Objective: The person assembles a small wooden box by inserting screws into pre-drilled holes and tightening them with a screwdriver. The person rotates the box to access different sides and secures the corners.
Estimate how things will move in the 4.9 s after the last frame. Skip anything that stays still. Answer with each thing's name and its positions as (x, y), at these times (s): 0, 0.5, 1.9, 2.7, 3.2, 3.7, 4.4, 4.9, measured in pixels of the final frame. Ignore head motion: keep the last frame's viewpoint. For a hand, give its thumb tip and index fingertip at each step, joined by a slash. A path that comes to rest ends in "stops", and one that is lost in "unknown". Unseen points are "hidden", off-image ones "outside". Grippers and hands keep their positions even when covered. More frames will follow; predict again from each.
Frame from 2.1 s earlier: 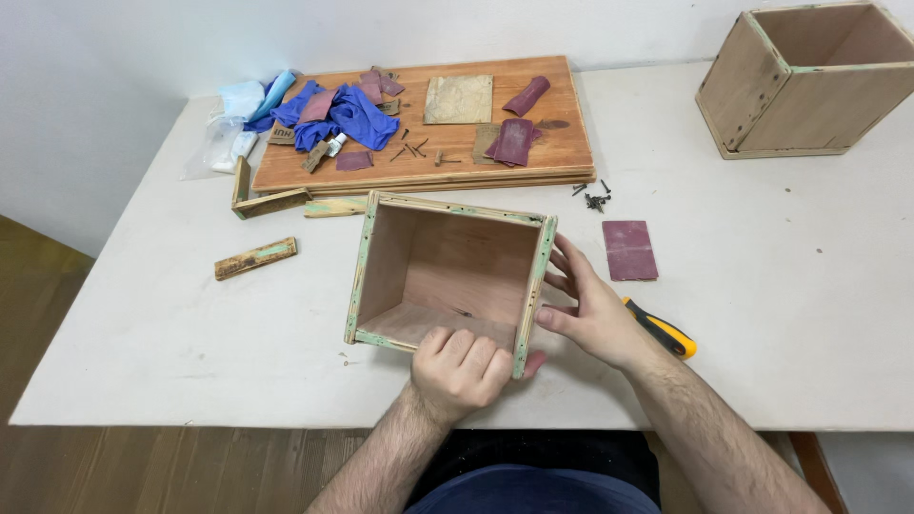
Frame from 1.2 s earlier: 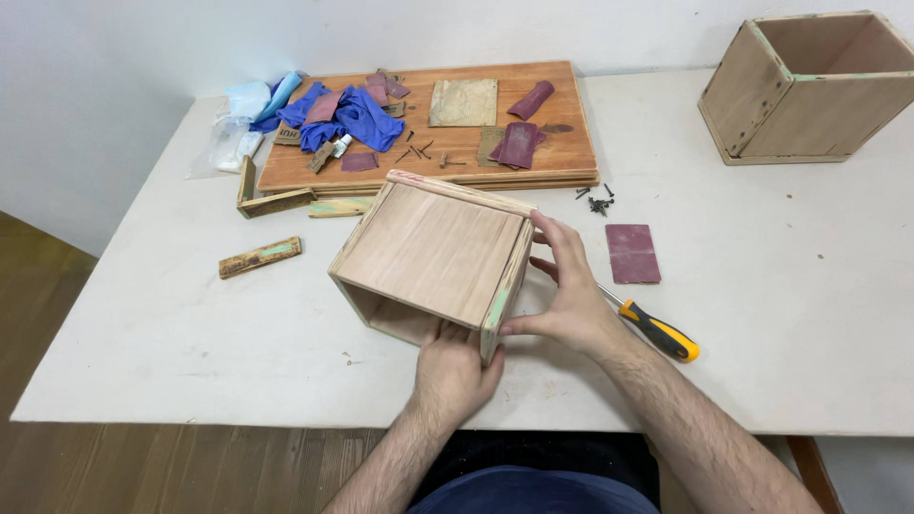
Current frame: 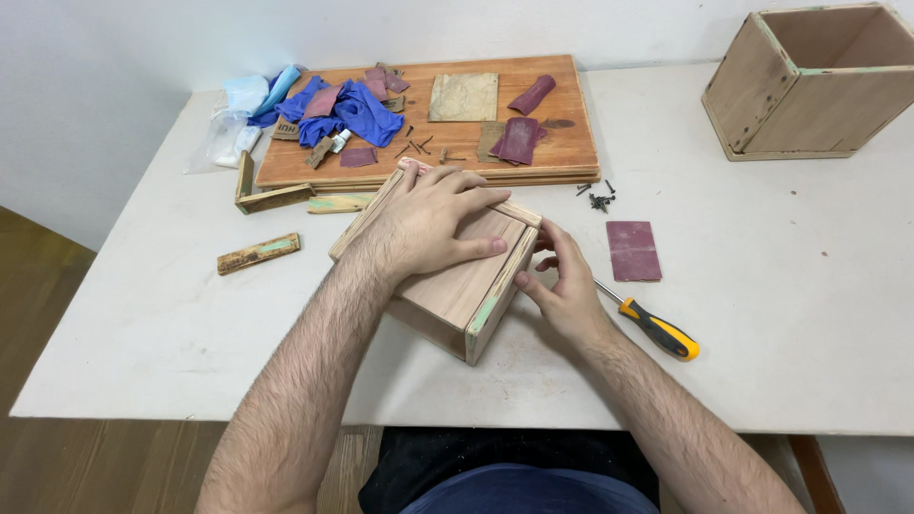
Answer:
yellow and black screwdriver: (633, 310) (633, 310) (633, 310) (633, 310) (633, 310) (633, 310) (633, 306) (634, 344)
left hand: (508, 246)/(503, 198) (506, 246)/(503, 199) (508, 247)/(502, 198) (506, 247)/(501, 198) (506, 247)/(501, 198) (508, 249)/(502, 199) (505, 246)/(505, 197) (449, 193)/(443, 182)
right hand: (510, 274)/(539, 216) (596, 209)/(597, 189) (513, 288)/(517, 275) (519, 275)/(519, 296) (522, 278)/(526, 299) (522, 282)/(524, 294) (657, 323)/(658, 312) (651, 371)/(673, 349)

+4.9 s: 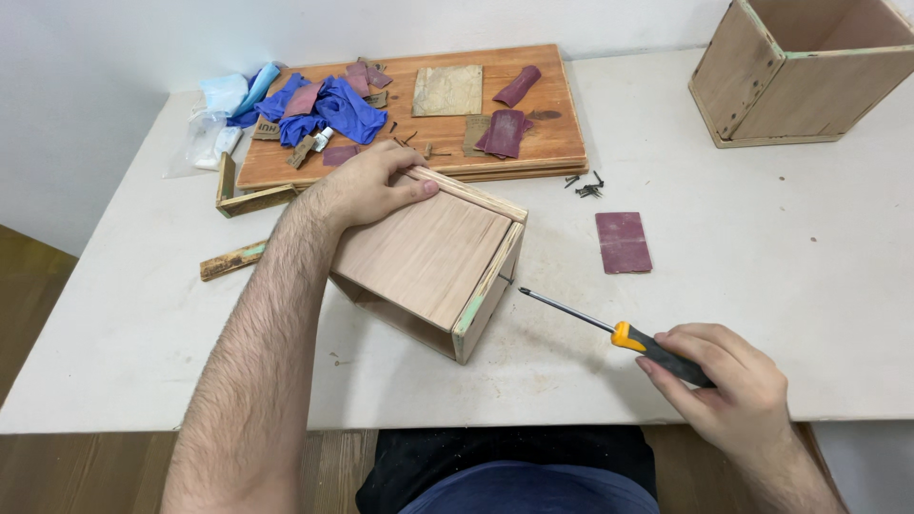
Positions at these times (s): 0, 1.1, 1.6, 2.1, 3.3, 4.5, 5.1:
yellow and black screwdriver: (624, 336) (618, 330) (614, 330) (615, 331) (615, 330) (603, 335) (603, 331)
left hand: (434, 188)/(428, 176) (434, 188)/(426, 178) (478, 222)/(477, 204) (497, 276)/(497, 284) (424, 194)/(409, 133) (424, 191)/(417, 162) (424, 191)/(417, 159)
right hand: (642, 362)/(664, 340) (638, 350)/(658, 336) (636, 352)/(649, 337) (638, 352)/(651, 335) (679, 372)/(690, 338) (637, 363)/(659, 338) (652, 342)/(626, 350)

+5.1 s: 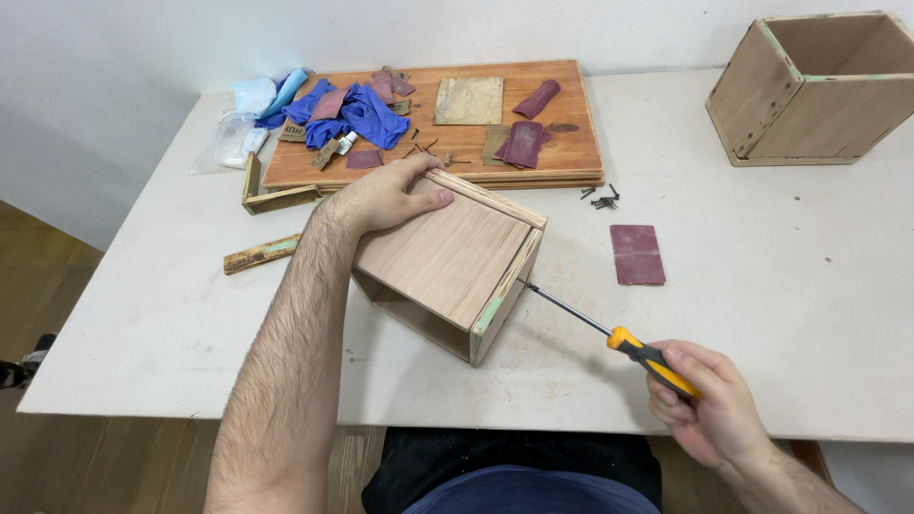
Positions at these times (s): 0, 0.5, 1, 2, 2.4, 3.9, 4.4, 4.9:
right hand: (667, 353)/(641, 360) (649, 370)/(673, 352) (685, 347)/(657, 344) (655, 378)/(656, 349) (671, 363)/(648, 349) (677, 372)/(689, 350) (666, 372)/(653, 389) (686, 369)/(679, 353)

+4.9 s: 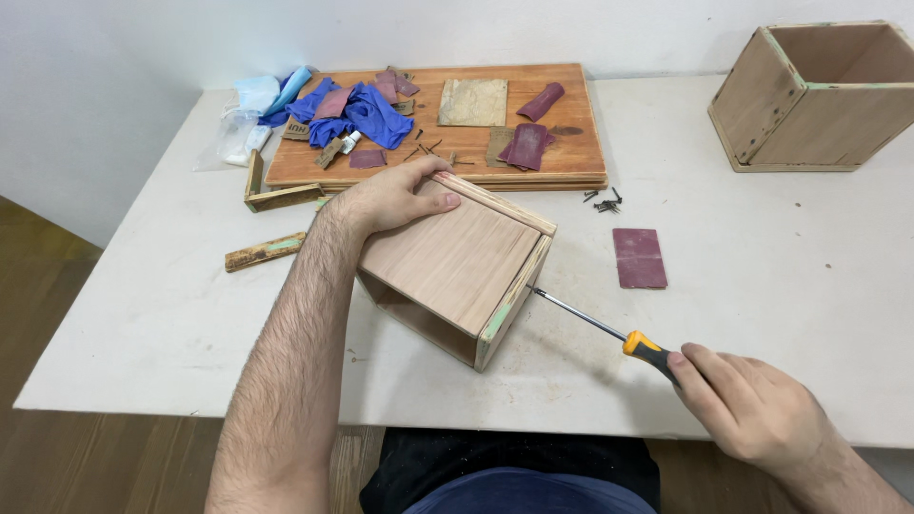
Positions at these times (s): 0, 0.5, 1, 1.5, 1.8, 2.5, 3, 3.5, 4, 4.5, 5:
right hand: (685, 374)/(679, 357) (663, 369)/(637, 382) (651, 377)/(668, 356) (662, 376)/(668, 345) (650, 390)/(644, 385) (652, 375)/(652, 339) (652, 381)/(652, 340) (658, 367)/(638, 381) (649, 364)/(672, 343) (660, 362)/(646, 374) (656, 371)/(658, 342)

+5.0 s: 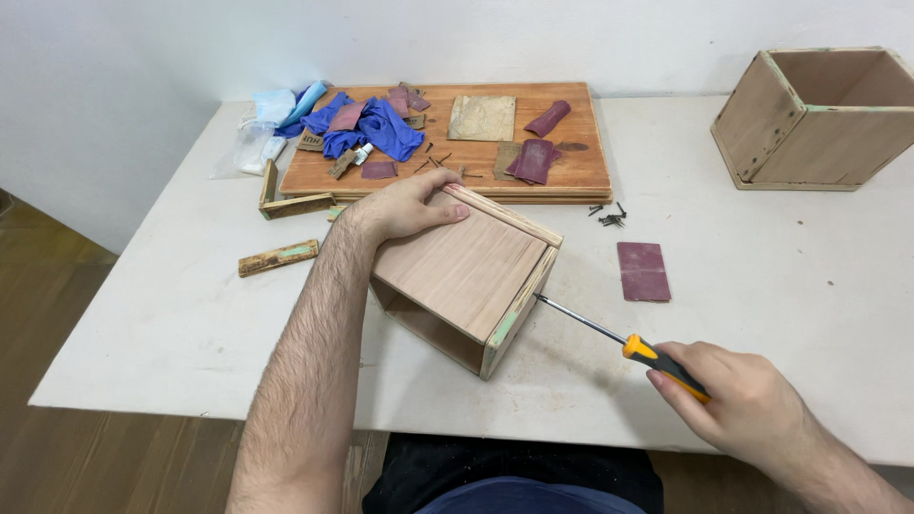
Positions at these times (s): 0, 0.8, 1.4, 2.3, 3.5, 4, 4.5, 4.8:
yellow and black screwdriver: (634, 347) (632, 355) (635, 338) (635, 306) (636, 302) (630, 311) (634, 308) (628, 314)
small black screw: (537, 296) (535, 295) (537, 291) (537, 273) stops
left hand: (464, 212)/(461, 191) (464, 212)/(461, 189) (463, 209)/(458, 184) (458, 201)/(446, 177) stops
right hand: (659, 380)/(661, 352) (655, 389)/(644, 368) (656, 352)/(663, 330) (659, 322)/(652, 296) (666, 308)/(671, 295) (649, 314)/(653, 341) (656, 331)/(656, 305) (651, 340)/(642, 312)

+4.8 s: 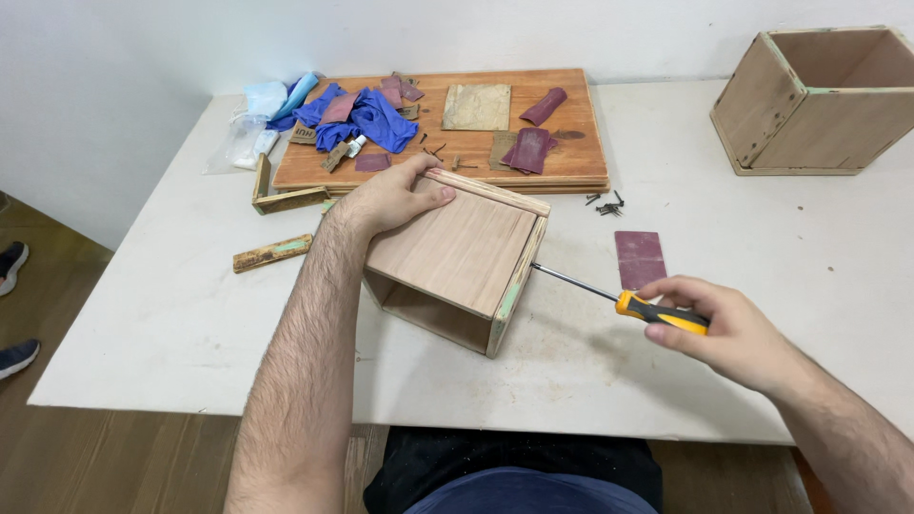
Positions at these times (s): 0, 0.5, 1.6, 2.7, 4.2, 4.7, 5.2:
yellow and black screwdriver: (627, 304) (629, 309) (629, 312) (645, 299) stops
right hand: (650, 331)/(641, 302) (640, 325)/(643, 345) (643, 319)/(649, 345) (608, 213)/(605, 205) (554, 230)/(549, 249) stops

